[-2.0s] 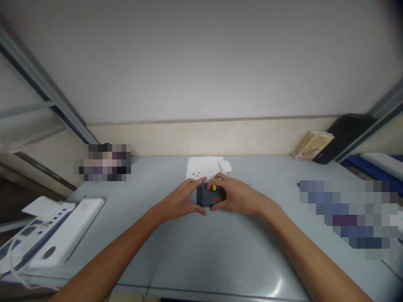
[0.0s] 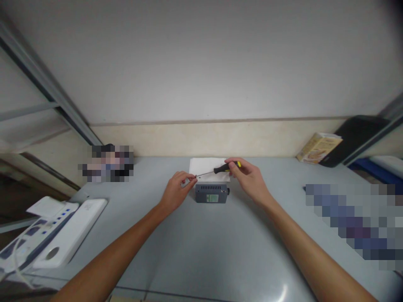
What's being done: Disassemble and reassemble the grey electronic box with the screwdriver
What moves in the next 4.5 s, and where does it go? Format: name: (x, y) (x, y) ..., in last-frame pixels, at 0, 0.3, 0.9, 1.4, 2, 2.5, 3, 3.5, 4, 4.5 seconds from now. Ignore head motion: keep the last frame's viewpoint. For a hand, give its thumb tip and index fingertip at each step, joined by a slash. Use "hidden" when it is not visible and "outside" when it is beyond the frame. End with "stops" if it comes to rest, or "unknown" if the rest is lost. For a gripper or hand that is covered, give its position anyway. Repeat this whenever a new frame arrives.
black and yellow screwdriver: (220, 169) (219, 170) (220, 169) (220, 169) (238, 165) (249, 169) (238, 169) (241, 170) (238, 166) (239, 157)
small black screw: (196, 176) (197, 178) (196, 176) (196, 176) (210, 180) (227, 187) hidden hidden hidden hidden
left hand: (196, 179)/(195, 180) (196, 180)/(195, 181) (195, 178)/(196, 179) (194, 178)/(197, 180) (196, 181)/(201, 172) (204, 195)/(210, 184) (205, 195)/(210, 185) (211, 200)/(221, 191) (210, 199)/(219, 192) (211, 198)/(226, 192)
right hand: (229, 163)/(224, 163) (228, 163)/(224, 164) (231, 161)/(226, 162) (232, 160)/(226, 162) (255, 149)/(247, 153) (259, 148)/(255, 155) (246, 161)/(237, 146) (235, 163)/(242, 152) (242, 158)/(242, 147) (251, 147)/(248, 148)

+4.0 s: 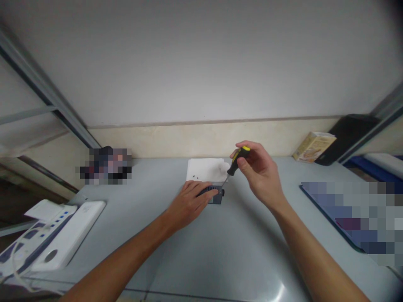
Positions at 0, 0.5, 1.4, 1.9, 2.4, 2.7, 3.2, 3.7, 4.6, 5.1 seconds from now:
black and yellow screwdriver: (234, 166) (236, 157) (219, 170) (219, 169) (217, 170) (217, 170) (218, 169) (219, 169) (235, 167) (232, 172)
small black screw: (198, 177) (198, 177) (198, 177) (196, 177) (194, 178) (193, 179) (193, 177) (195, 179) (207, 184) (208, 191)
left hand: (207, 199)/(217, 192) (209, 199)/(223, 192) (185, 174)/(189, 175) (190, 179)/(192, 175) (193, 181)/(194, 179) (192, 181)/(194, 179) (192, 180)/(194, 179) (194, 181)/(195, 179) (201, 192)/(205, 190) (202, 193)/(206, 190)
right hand: (238, 159)/(238, 148) (247, 148)/(245, 149) (226, 165)/(224, 164) (228, 162)/(226, 162) (227, 164)/(223, 163) (227, 163)/(224, 163) (228, 162)/(225, 161) (229, 160)/(226, 160) (251, 151)/(245, 156) (243, 156)/(238, 160)

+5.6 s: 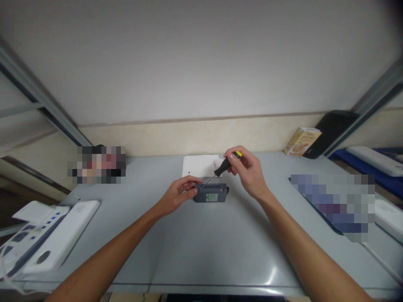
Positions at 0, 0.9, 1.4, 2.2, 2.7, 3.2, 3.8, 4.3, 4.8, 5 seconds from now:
black and yellow screwdriver: (221, 169) (211, 168) (210, 171) (217, 166) (217, 160) (212, 165) stops
left hand: (197, 190)/(201, 185) (198, 191)/(201, 184) (198, 191)/(201, 184) (200, 190)/(203, 185) (200, 189)/(204, 186) (183, 171)/(188, 174) (178, 174)/(183, 173) (181, 176)/(186, 175) (187, 177)/(188, 177) (188, 177)/(188, 177)
right hand: (228, 155)/(225, 158) (221, 164)/(213, 156) (215, 170)/(210, 157) (225, 153)/(222, 150) (228, 152)/(227, 152) (220, 159)/(220, 157) (216, 163)/(217, 159) (219, 162)/(218, 160) stops

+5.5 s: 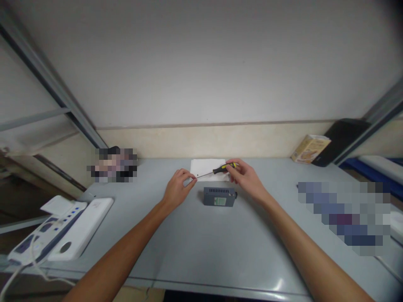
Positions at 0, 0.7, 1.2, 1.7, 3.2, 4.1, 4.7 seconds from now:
grey electronic box: (220, 197) (220, 197) (220, 197) (219, 196) (221, 202) (215, 191) (215, 191)
black and yellow screwdriver: (218, 170) (218, 170) (220, 169) (227, 162) (236, 157) (252, 165) (252, 165)
small black screw: (196, 178) (197, 179) (197, 178) (203, 169) (210, 161) (228, 181) (228, 180)
left hand: (195, 179)/(195, 180) (196, 181)/(197, 180) (194, 176)/(196, 172) (206, 197)/(210, 193) (213, 210)/(212, 192) (204, 187)/(209, 182) (207, 193)/(210, 184)
right hand: (226, 166)/(225, 164) (227, 166)/(226, 163) (229, 163)/(228, 161) (237, 157)/(236, 156) (248, 153)/(246, 152) (264, 156)/(262, 153) (262, 157)/(260, 154)

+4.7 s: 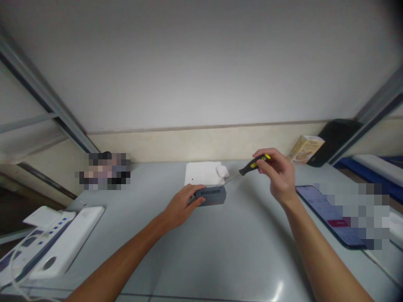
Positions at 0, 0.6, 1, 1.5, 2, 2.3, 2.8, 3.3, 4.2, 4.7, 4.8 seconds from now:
black and yellow screwdriver: (246, 169) (237, 168) (235, 166) (237, 164) (236, 167) (232, 169) (222, 165) (212, 173) stops
left hand: (202, 198)/(205, 189) (203, 199)/(206, 188) (204, 199)/(207, 187) (203, 199)/(208, 187) (204, 200)/(209, 186) (204, 199)/(209, 185) (187, 182)/(190, 177) (183, 183)/(187, 180) (190, 183)/(191, 184) stops
right hand: (257, 161)/(255, 158) (246, 164)/(239, 148) (230, 155)/(240, 154) (243, 151)/(240, 150) (239, 153)/(240, 160) (238, 155)/(238, 161) (227, 162)/(228, 161) (219, 170)/(218, 167) stops

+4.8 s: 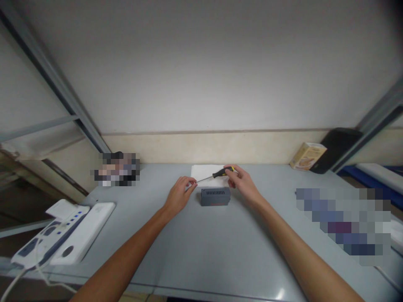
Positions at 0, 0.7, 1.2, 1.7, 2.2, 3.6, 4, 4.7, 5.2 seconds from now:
black and yellow screwdriver: (217, 174) (217, 175) (217, 174) (232, 172) (226, 174) (241, 174) (244, 174) (244, 182) (255, 211)
small black screw: (196, 182) (196, 182) (197, 185) (205, 187) (205, 188) hidden hidden hidden hidden
left hand: (196, 184)/(196, 184) (195, 184)/(197, 186) (198, 187)/(198, 185) (201, 190)/(203, 190) (202, 191)/(203, 190) (204, 200)/(206, 194) (206, 199)/(208, 193) (203, 190)/(206, 190) (203, 215)/(210, 214)
right hand: (226, 169)/(224, 169) (225, 170)/(223, 169) (226, 169)/(224, 167) (244, 162)/(241, 161) (235, 166)/(233, 165) (248, 163)/(247, 167) (249, 164)/(246, 169) (249, 172)/(249, 177) (261, 196)/(262, 209)

